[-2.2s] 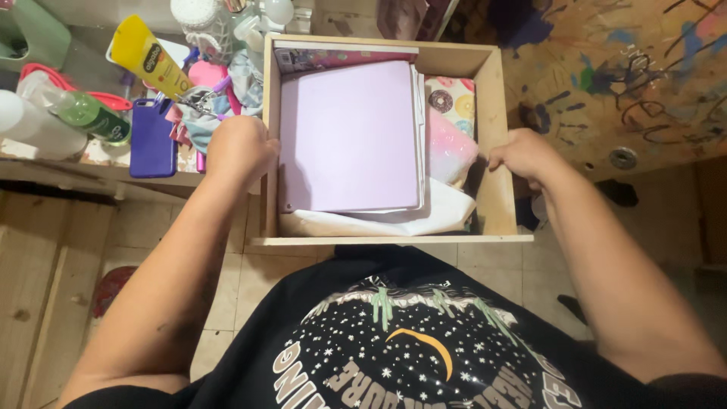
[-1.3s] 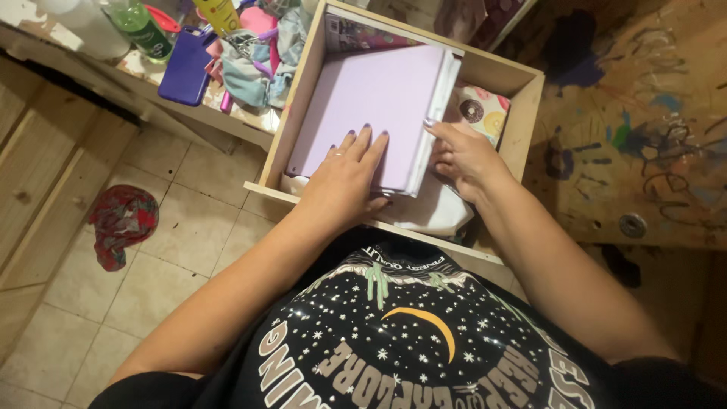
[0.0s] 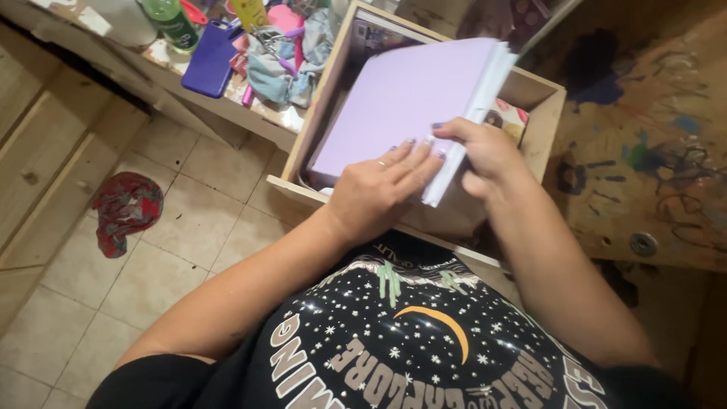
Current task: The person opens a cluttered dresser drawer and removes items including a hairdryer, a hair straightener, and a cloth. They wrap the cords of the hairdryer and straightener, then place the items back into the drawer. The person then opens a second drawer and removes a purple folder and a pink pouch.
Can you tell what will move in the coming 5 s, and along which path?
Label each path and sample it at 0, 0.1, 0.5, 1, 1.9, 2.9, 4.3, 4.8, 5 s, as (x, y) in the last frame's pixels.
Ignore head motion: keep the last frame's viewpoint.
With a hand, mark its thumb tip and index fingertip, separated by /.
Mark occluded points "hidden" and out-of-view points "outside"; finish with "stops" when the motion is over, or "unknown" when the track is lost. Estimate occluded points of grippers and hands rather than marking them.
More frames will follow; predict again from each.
lilac ring binder: (407, 111) (414, 105) (452, 113) (423, 111) (125, 58) (189, 62) (191, 60) (156, 89) (136, 90)
white paper doll sheet: (454, 216) (454, 216) (454, 216) (454, 216) (454, 216) (454, 216) (367, 8) (221, 36) (220, 50)
light blue cloth: (286, 66) (286, 66) (286, 66) (253, 28) (137, 2) (137, 2) hidden hidden hidden
left hand: (413, 186)/(438, 153) (425, 198)/(446, 165) (251, 73)/(260, 35) (254, 72)/(251, 62) (136, 112)/(165, 90) (251, 130)/(230, 127) (260, 122)/(251, 118) (261, 128)/(243, 124) (262, 134)/(246, 134)
right hand: (440, 128)/(436, 123) (457, 134)/(452, 127) (514, 164)/(507, 151) (489, 175)/(498, 153) (293, 103)/(293, 91) (406, 159)/(404, 143) (505, 59)/(493, 35) (253, 82)/(251, 79) (271, 122)/(279, 117)

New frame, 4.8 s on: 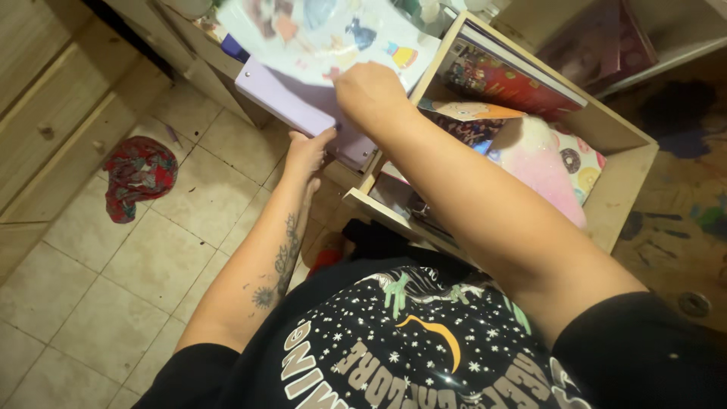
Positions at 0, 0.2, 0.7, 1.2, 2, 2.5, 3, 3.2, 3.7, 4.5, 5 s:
lilac ring binder: (298, 102) (292, 108) (404, 146) stops
calendar with cartoon cutout: (460, 123) (460, 123) (460, 123) (518, 146) (518, 90) (351, 69) (350, 39) stops
fluffy pink notebook: (540, 165) (540, 165) (540, 165) (540, 165) (540, 165) (540, 165) (531, 182) (540, 189) (407, 72) (350, 58) (394, 56)
left hand: (333, 128)/(313, 119) (336, 136)/(315, 131) (329, 153)/(295, 139) (473, 168)/(479, 133) (430, 41)/(442, 10) (326, 91)/(347, 77) (430, 163)/(445, 133) (467, 184)/(462, 168) (336, 59)/(332, 11) (303, 73)/(307, 42) (395, 96)/(406, 53)
right hand: (344, 83)/(340, 79) (352, 126)/(358, 121) (523, 115)/(518, 97) (520, 229)/(526, 198) (499, 226)/(516, 189) (497, 224)/(513, 188) (510, 217)/(566, 176) (519, 200)/(525, 183) (565, 176)/(573, 155) (535, 120)/(566, 91) (582, 108)/(582, 92)

